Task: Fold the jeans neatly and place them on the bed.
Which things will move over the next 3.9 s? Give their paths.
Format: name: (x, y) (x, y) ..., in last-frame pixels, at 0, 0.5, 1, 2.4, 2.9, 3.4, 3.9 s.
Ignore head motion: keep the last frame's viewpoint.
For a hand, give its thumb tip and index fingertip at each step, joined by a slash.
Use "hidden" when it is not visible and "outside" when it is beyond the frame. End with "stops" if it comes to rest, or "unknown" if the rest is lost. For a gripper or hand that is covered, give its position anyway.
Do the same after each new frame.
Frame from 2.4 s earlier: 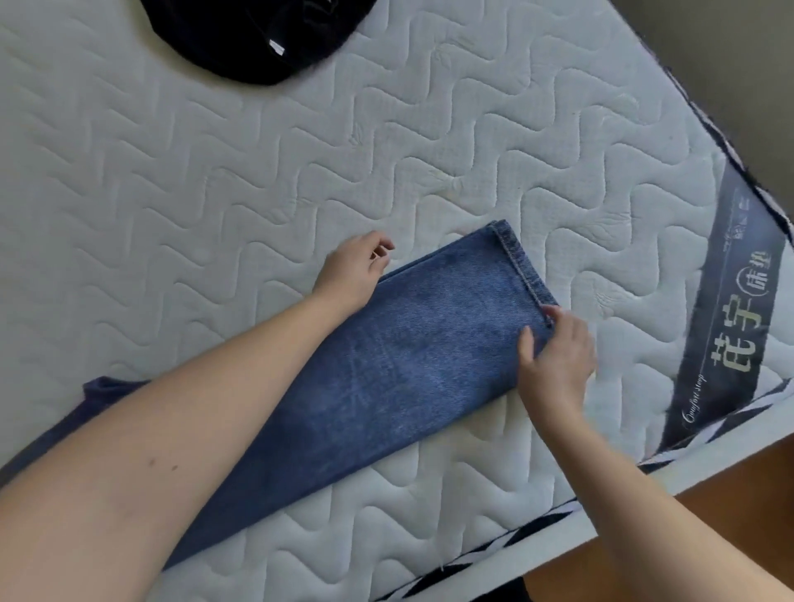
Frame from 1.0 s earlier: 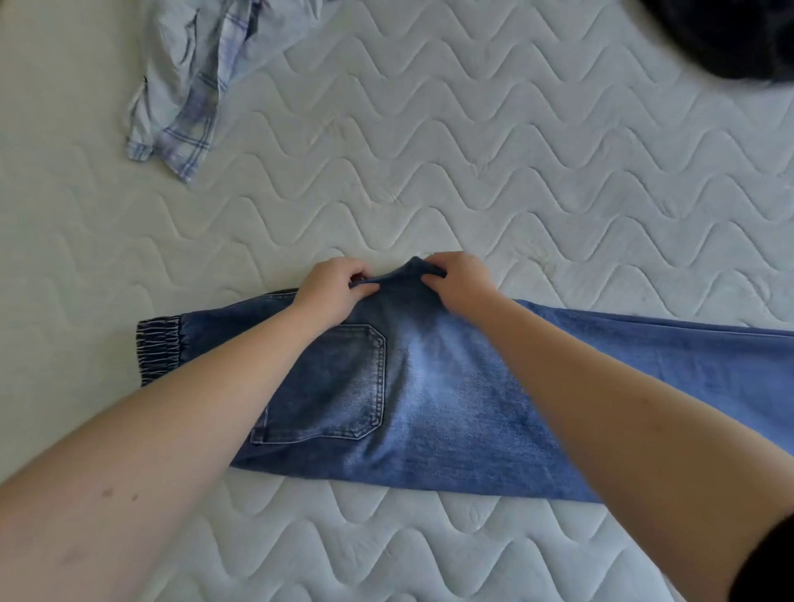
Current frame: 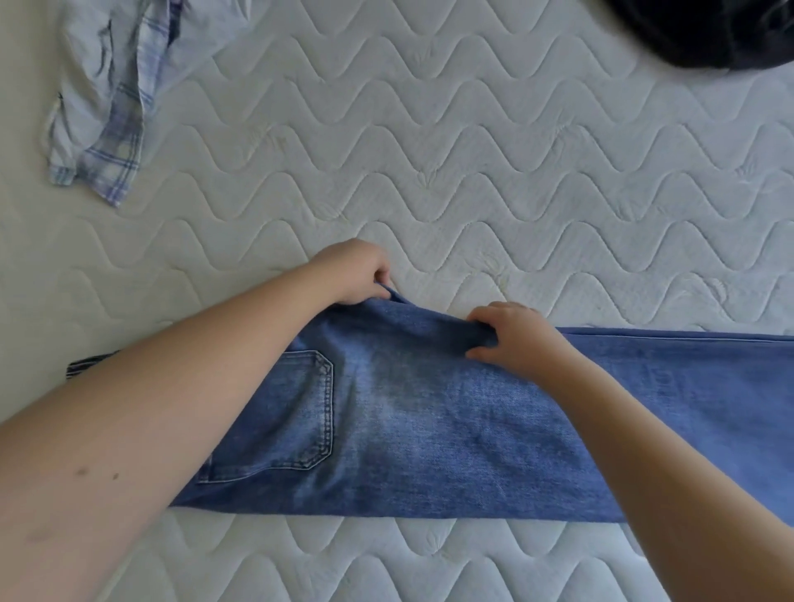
left hand: (388, 292)/(382, 291) (420, 323)/(419, 307) (387, 314)/(396, 301) (374, 290)/(364, 290) (377, 268)/(360, 293) (354, 292)/(352, 290) (370, 285)/(367, 281)
right hand: (466, 352)/(465, 326) (484, 352)/(486, 336) (456, 320)/(459, 311) (405, 296)/(417, 302) (413, 330)/(424, 315) (419, 309)/(425, 308) (412, 298)/(415, 301)

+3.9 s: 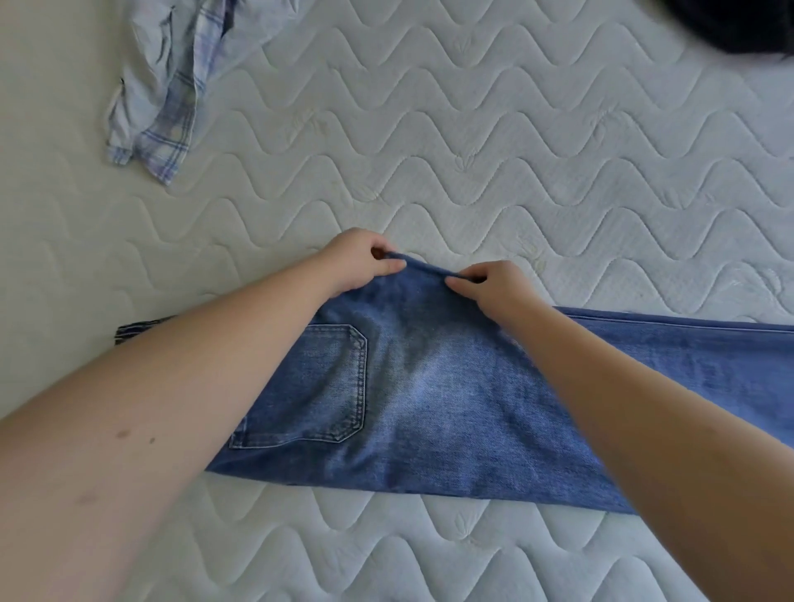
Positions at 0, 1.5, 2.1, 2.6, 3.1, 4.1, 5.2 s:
blue denim jeans: (509, 403) (553, 415) (537, 428) (520, 423) (512, 403) stops
left hand: (406, 264)/(402, 260) (368, 400)/(392, 360) (383, 358)/(380, 356) (405, 397)/(416, 352) (399, 395)/(400, 341) (403, 398)/(417, 350) (424, 365)/(424, 316)
right hand: (447, 279)/(450, 283) (484, 403)/(464, 379) (535, 356)/(520, 367) (533, 368)/(545, 408) (477, 384)/(488, 337) (566, 370)/(571, 324) (458, 380)/(463, 334)

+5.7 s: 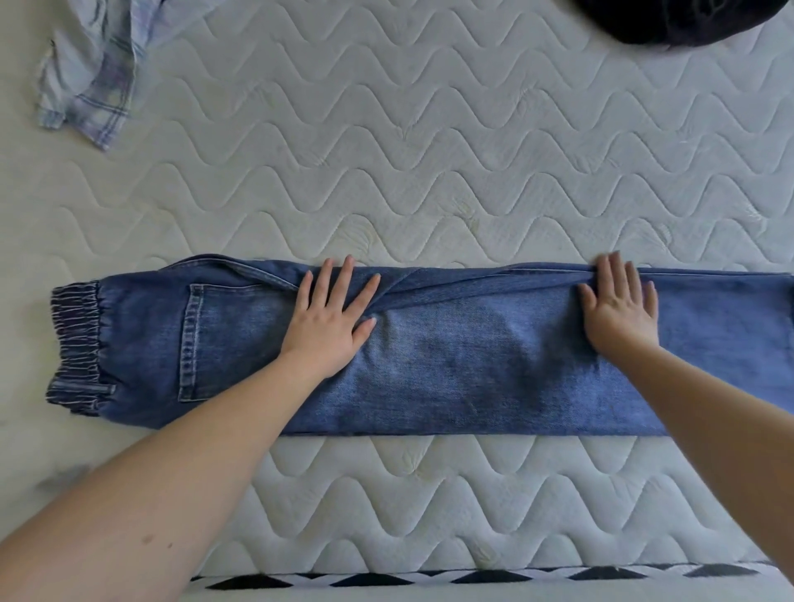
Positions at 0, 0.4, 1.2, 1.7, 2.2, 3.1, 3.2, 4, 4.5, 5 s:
blue denim jeans: (447, 350) (447, 350) (447, 350) (423, 337) (444, 352) (444, 352) (444, 352) (466, 355) (394, 343) (361, 347)
left hand: (371, 315)/(369, 269) (372, 316)/(373, 271) (292, 312)/(295, 274) (214, 265)/(212, 255) (308, 305)/(313, 262) (534, 304)/(538, 266) (561, 308)/(570, 267) (542, 283)/(537, 234) (497, 316)/(494, 269) (347, 280)/(379, 265)
right hand: (583, 284)/(603, 256) (529, 279)/(557, 246) (340, 310)/(332, 266) (345, 304)/(317, 267) (355, 315)/(361, 276) (740, 346)/(786, 323) (775, 354)/outside outside (648, 297)/(624, 261) (426, 290)/(407, 248)

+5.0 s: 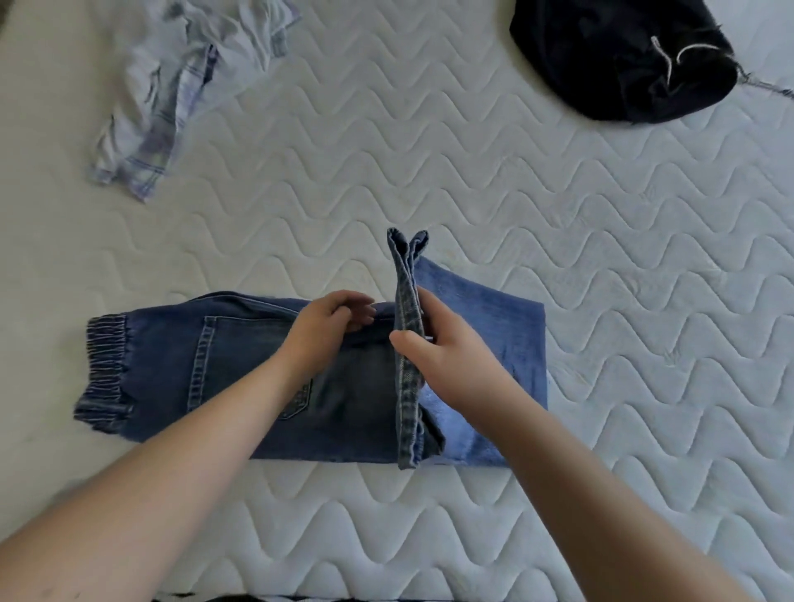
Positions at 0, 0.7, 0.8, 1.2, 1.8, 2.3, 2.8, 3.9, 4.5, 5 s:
blue denim jeans: (354, 379) (356, 377) (357, 376) (340, 382) (324, 387) (330, 387) (363, 384) (429, 384) (404, 373) (337, 349)
left hand: (341, 319)/(369, 306) (319, 340)/(309, 340) (314, 345)/(310, 348) (304, 354)/(287, 341) (313, 320)/(293, 319) (331, 341)/(319, 299) (366, 357)/(355, 318) (435, 403)/(425, 356) (376, 371)/(386, 345) (152, 358)/(188, 350)
right hand: (398, 331)/(384, 297) (377, 339)/(359, 331) (417, 326)/(401, 317) (506, 311)/(502, 299) (498, 311)/(506, 315) (492, 320)/(513, 332) (548, 347)/(541, 353) (628, 375)/(624, 376) (425, 314)/(415, 277) (175, 319)/(185, 299)

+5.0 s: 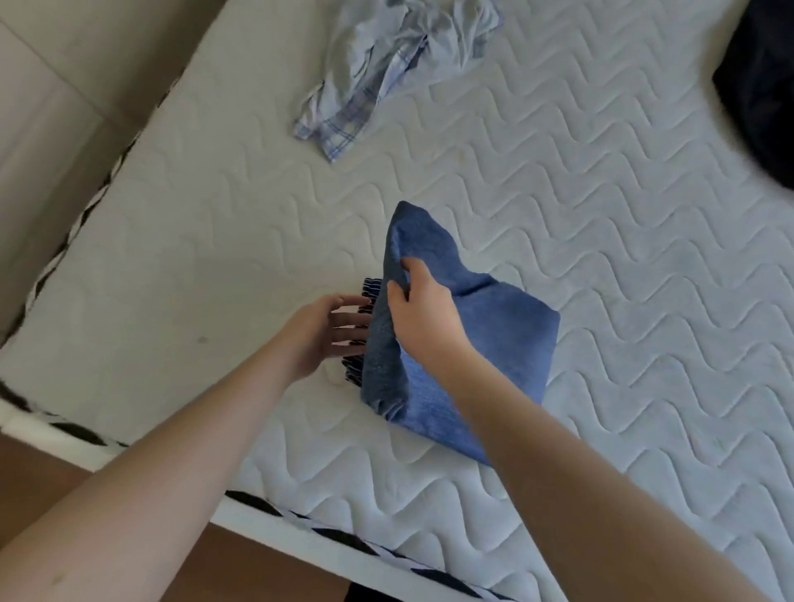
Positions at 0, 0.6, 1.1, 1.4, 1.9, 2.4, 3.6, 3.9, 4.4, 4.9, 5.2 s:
blue denim jeans: (459, 341) (421, 355) (427, 358) (427, 359) (439, 361) (564, 228) (501, 354) (491, 354) (500, 355) (556, 383) (755, 531)
left hand: (342, 305)/(368, 306) (340, 328)/(339, 330) (380, 278)/(366, 273) (374, 271)/(370, 277) (391, 308)/(391, 295) (441, 217)/(456, 189) (462, 315)/(454, 312) (435, 319)/(412, 323) (441, 327)/(421, 297) (466, 356)/(452, 324) (552, 394)/(572, 327)
right hand: (396, 279)/(399, 263) (523, 309)/(548, 294) (525, 323)/(538, 320) (525, 315)/(540, 315) (525, 344)/(529, 323) (679, 287)/(712, 233) (559, 361)/(598, 358) (550, 365)/(584, 364) (575, 366)/(580, 366) (673, 403)/(689, 383) outside

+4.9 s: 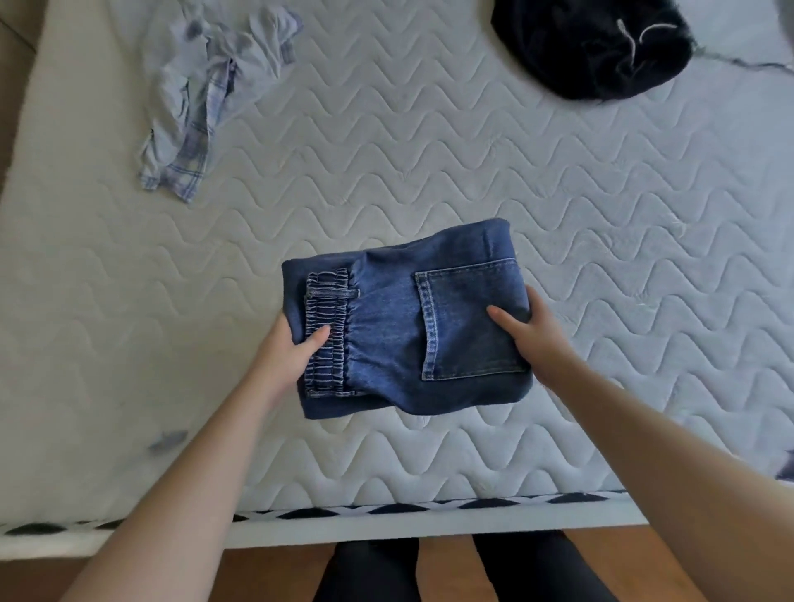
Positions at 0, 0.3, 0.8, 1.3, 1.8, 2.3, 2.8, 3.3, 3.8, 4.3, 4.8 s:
blue denim jeans: (407, 323) (457, 370) outside hidden outside outside outside outside outside outside outside
left hand: (330, 328)/(316, 307) (315, 335)/(303, 286) outside/(692, 521) outside outside outside outside outside outside (780, 191)/(787, 167) (754, 212)/(705, 223)
right hand: (489, 304)/(501, 285) (605, 355)/(608, 322) outside unknown

